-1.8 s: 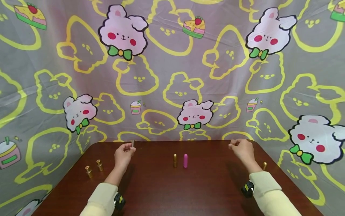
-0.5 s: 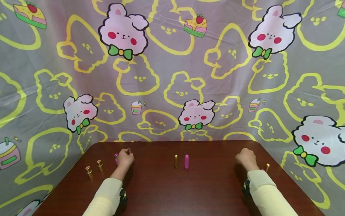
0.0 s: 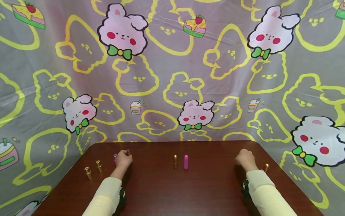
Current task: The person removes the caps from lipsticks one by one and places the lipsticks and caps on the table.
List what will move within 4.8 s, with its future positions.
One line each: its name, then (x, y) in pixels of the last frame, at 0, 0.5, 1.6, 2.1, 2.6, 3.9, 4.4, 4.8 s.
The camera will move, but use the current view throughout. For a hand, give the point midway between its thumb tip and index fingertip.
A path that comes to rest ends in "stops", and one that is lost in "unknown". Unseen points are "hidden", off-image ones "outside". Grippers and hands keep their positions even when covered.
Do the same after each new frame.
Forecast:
right hand: (240, 161) (241, 163) (236, 157) (215, 150) (195, 156) (185, 162) (185, 162) (186, 158)

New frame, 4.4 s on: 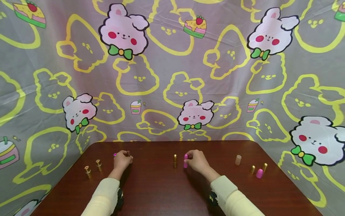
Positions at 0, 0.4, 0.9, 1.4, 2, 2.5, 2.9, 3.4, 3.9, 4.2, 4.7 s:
pink lipstick base: (185, 165) (186, 162) (186, 155) (185, 150) (184, 144) (184, 137) (183, 136) (181, 136) stops
pink lipstick cap: (186, 157) (187, 154) (190, 148) (191, 144) (193, 140) (194, 136) (194, 135) (192, 136) stops
left hand: (129, 156) (129, 153) (128, 145) (137, 140) (159, 137) (171, 138) (175, 136) (179, 136) stops
right hand: (185, 161) (185, 158) (188, 151) (189, 146) (191, 141) (193, 136) (192, 135) (190, 135) stops

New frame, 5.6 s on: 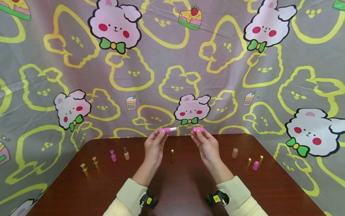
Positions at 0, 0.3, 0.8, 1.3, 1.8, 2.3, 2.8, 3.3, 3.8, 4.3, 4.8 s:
pink lipstick base: (168, 130) (164, 131) (160, 133) (154, 136) (145, 137) (136, 138) (123, 141) (116, 144) (112, 148) (109, 152) (109, 155)
pink lipstick cap: (198, 130) (199, 131) (207, 132) (217, 135) (228, 138) (236, 140) (238, 143) (239, 147) (237, 151) (236, 154) (235, 156)
left hand: (162, 131) (160, 132) (155, 134) (150, 135) (141, 138) (133, 139) (123, 141) (117, 143) (113, 146) (110, 151) (109, 155)
right hand: (197, 129) (197, 131) (205, 133) (215, 135) (226, 138) (233, 140) (236, 143) (237, 150) (238, 155) (236, 158) (237, 161)

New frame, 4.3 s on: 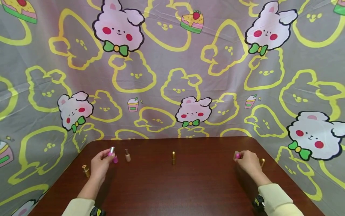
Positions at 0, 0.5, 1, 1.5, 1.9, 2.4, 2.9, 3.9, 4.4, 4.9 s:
pink lipstick base: (111, 154) (111, 156) (112, 159) (113, 162) (114, 164) stops
pink lipstick cap: (238, 157) (237, 158) (236, 161) stops
left hand: (112, 153) (110, 156) (111, 159) (111, 161) (113, 164) stops
right hand: (237, 160) (238, 164) (237, 164) (237, 165) (238, 165) (237, 164) (228, 153) (177, 154) (173, 156) (172, 157)

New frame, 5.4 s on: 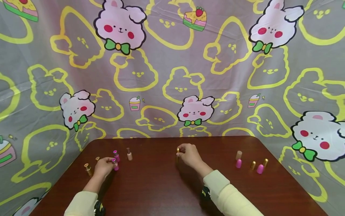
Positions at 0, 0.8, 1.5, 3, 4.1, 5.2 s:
gold lipstick base: (178, 158) (182, 138) (186, 127) (183, 125) (182, 128) (164, 130)
gold lipstick cap: (178, 150) (187, 133) (196, 123) (193, 126) (193, 128) (211, 127)
left hand: (114, 164) (114, 153) (136, 134) (180, 126) (182, 129) (161, 131)
right hand: (177, 153) (185, 135) (195, 123) (193, 126) (192, 128) (210, 127)

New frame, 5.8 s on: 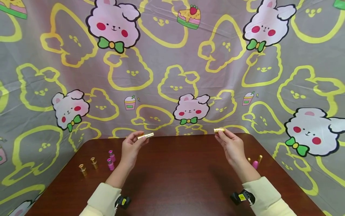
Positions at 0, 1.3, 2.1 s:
gold lipstick base: (146, 136) (124, 151) (120, 159)
gold lipstick cap: (219, 130) (238, 149) (242, 163)
left hand: (145, 136) (123, 153) (119, 162)
right hand: (219, 130) (237, 151) (243, 167)

